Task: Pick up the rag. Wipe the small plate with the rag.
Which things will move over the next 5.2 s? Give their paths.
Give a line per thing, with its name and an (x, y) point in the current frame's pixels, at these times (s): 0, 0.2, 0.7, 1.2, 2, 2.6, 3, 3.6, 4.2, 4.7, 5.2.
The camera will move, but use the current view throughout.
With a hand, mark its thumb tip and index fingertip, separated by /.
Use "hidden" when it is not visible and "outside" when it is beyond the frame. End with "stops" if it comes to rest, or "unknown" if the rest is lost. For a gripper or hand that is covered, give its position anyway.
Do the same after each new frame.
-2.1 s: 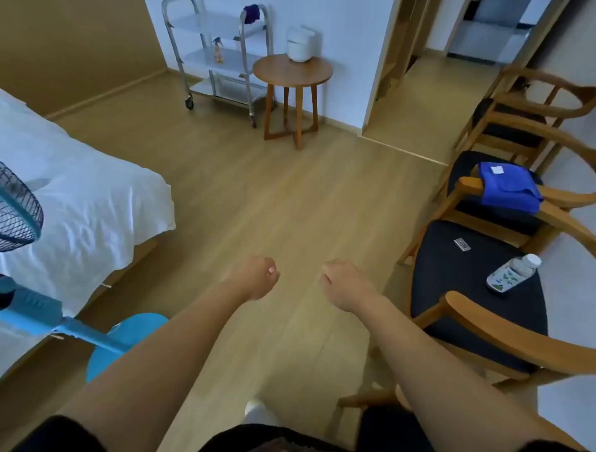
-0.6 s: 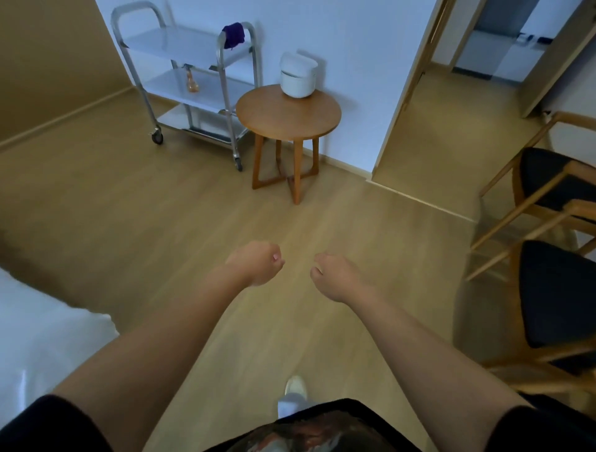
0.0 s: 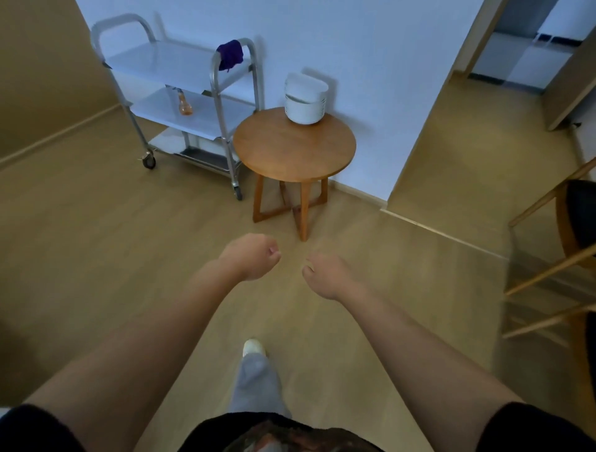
purple rag: (229, 54) (229, 54) (229, 54) (229, 54) (229, 54) (229, 51) (225, 47) (263, 73) (308, 117) (307, 100) (319, 85)
left hand: (280, 249)/(277, 250) (266, 194)/(262, 198) (238, 131)/(236, 138) (243, 89)/(241, 95) (225, 53)/(225, 59) (214, 55)/(215, 60) (220, 51)/(218, 42) (261, 66)/(266, 71) (304, 114)/(306, 115) (306, 84)/(306, 85) (293, 79)/(283, 84)
right hand: (304, 263)/(310, 265) (288, 208)/(295, 214) (258, 139)/(262, 146) (258, 95)/(262, 101) (235, 58)/(237, 64) (224, 66)/(224, 48) (231, 42)/(229, 42) (269, 71)/(266, 69) (315, 112)/(311, 120) (308, 94)/(309, 94) (320, 77)/(322, 77)

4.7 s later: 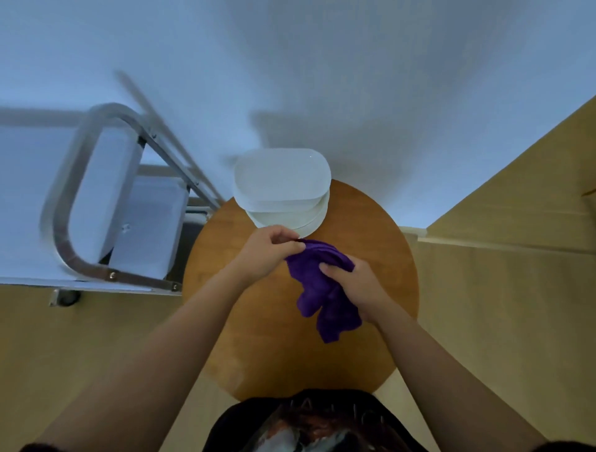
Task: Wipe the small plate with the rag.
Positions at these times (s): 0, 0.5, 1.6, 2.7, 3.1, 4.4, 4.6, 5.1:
purple rag: (322, 287) (321, 203) (314, 173) (286, 257) (316, 236) (240, 249) (229, 266) (292, 224)
small white oblong plate: (282, 174) (281, 174) (277, 191) (240, 274) (242, 243) (259, 221) (253, 213) (244, 251)
left hand: (302, 244)/(301, 238) (247, 179)/(232, 200) (226, 171)/(239, 173) (128, 217)/(162, 237) (144, 186)/(163, 215) (194, 198)/(215, 227) (186, 188)/(204, 221) (189, 206)/(203, 237)
right hand: (319, 266)/(317, 259) (319, 185)/(322, 184) (311, 154)/(304, 159) (250, 258)/(266, 226) (283, 234)/(294, 214) (201, 281)/(203, 229) (208, 338)/(201, 283) (302, 281)/(280, 221)

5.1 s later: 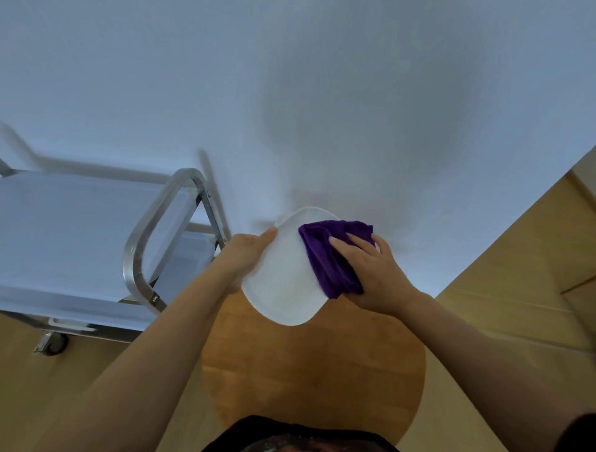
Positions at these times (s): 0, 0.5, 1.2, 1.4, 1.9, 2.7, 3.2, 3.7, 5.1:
purple rag: (335, 252) (304, 276) (350, 269) (348, 272) (345, 227) (339, 226) (329, 229) (293, 232) (300, 332)
small white oblong plate: (300, 266) (314, 241) (299, 213) (311, 218) (295, 251) (304, 235) (312, 204) (296, 211) (250, 317)
left hand: (275, 224)/(277, 249) (277, 215)/(277, 243) (226, 206)/(281, 239) (292, 251)/(302, 249) (285, 254)/(291, 242) (285, 244)/(297, 229) (289, 206)/(307, 222) (250, 200)/(276, 212) (266, 350)/(262, 323)
right hand: (341, 296)/(330, 245) (279, 326)/(273, 277) (327, 252)/(335, 244) (340, 230)/(333, 230) (332, 232)/(335, 196) (333, 197)/(342, 195) (329, 198)/(358, 180) (264, 249)/(266, 213) (299, 316)/(300, 311)

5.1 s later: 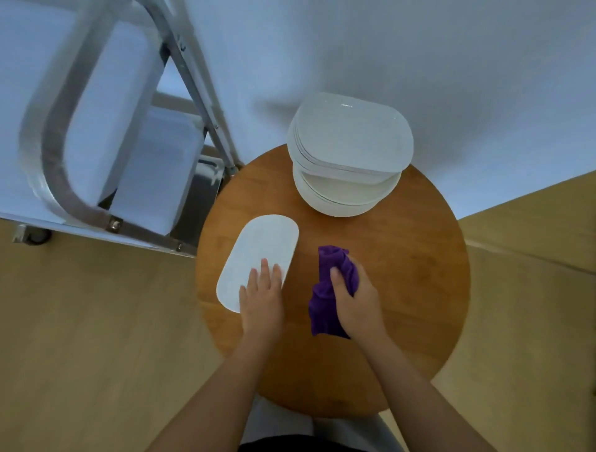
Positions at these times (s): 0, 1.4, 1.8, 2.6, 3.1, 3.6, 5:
purple rag: (331, 291) (379, 235) (453, 188) (406, 230) (426, 256) (459, 256) (368, 349)
small white oblong plate: (258, 261) (269, 288) stops
small white oblong plate: (354, 133) (360, 130) (357, 171) (349, 242) (365, 232) (374, 279) (389, 246)
left hand: (278, 291)/(272, 257) (309, 133)/(308, 134) (310, 136)/(322, 142) (273, 190)/(338, 202) (270, 202)/(306, 197) (344, 223)/(359, 228) (319, 207)/(335, 233)
right hand: (329, 267)/(331, 262) (380, 215)/(388, 201) (454, 174)/(471, 141) (358, 255)/(358, 188) (423, 239)/(455, 234) (446, 241)/(466, 217) (345, 383)/(332, 365)

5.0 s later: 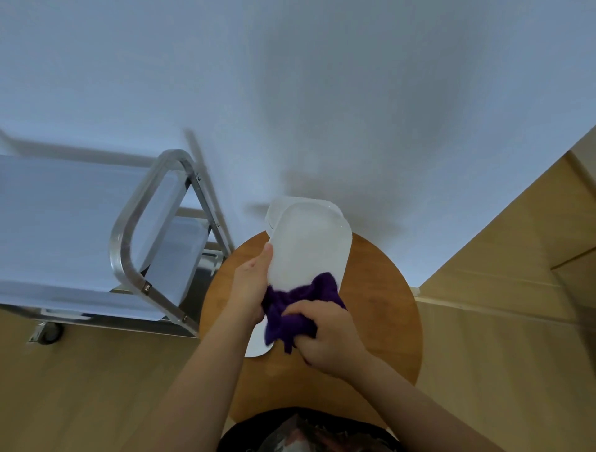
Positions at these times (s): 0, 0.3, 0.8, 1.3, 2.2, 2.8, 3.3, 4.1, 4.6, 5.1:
purple rag: (300, 308) (329, 276) (318, 257) (357, 295) (316, 247) (334, 251) (352, 234) (306, 279) (257, 333) (287, 332)
small white oblong plate: (307, 256) (298, 262) (294, 247) (291, 251) (295, 285) (292, 231) (312, 256) (261, 230) (247, 258) (255, 296)
left hand: (271, 241)/(282, 255) (262, 239)/(277, 251) (257, 231)/(275, 242) (264, 251)/(257, 242) (283, 263)/(288, 236) (271, 227)/(253, 217) (270, 224)/(292, 230) (220, 229)/(238, 227) (220, 256)/(228, 268) (262, 311)/(255, 300)
right hand: (290, 330)/(281, 317) (337, 271)/(331, 253) (294, 276)/(301, 251) (334, 269)/(337, 258) (294, 233)/(298, 205) (334, 226)/(350, 222) (337, 210)/(349, 195) (302, 283)/(301, 253) (259, 335)/(240, 322) (286, 320)/(281, 322)

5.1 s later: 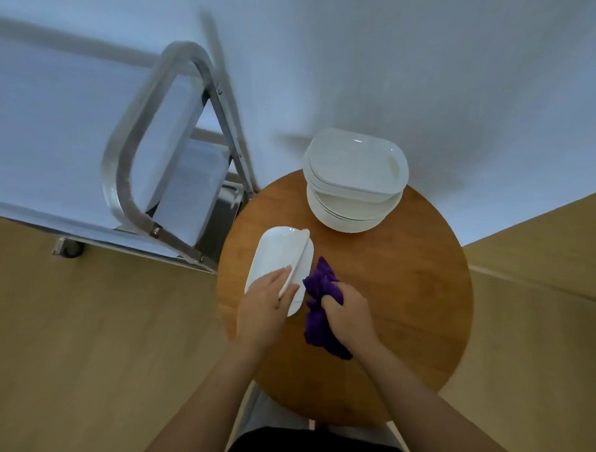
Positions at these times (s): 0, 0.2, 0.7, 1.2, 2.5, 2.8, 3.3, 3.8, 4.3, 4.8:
purple rag: (324, 309) (328, 302) (326, 296) (354, 261) (423, 239) (433, 277) (434, 260) (375, 296) (394, 322) (368, 315)
small white oblong plate: (291, 270) (280, 261) (277, 262) (292, 258) stops
small white oblong plate: (358, 161) (358, 161) (358, 161) (358, 161) (362, 206) (366, 256) (388, 284) (389, 267) (389, 291) (383, 291)
left hand: (294, 280)/(285, 264) (296, 287)/(293, 264) (305, 301)/(292, 275) (312, 173)/(310, 196) (338, 248)/(330, 205) (338, 269)/(325, 246) (346, 270)/(367, 268) (331, 261)/(348, 263) (333, 272)/(355, 273) (338, 264)/(345, 275)
right hand: (322, 294)/(317, 297) (328, 291)/(325, 291) (326, 288)/(325, 290) (352, 253)/(352, 249) (431, 210)/(427, 201) (417, 253)/(427, 238) (404, 262)/(445, 227) (334, 308)/(328, 269) (378, 356)/(360, 324) (328, 354)/(336, 297)

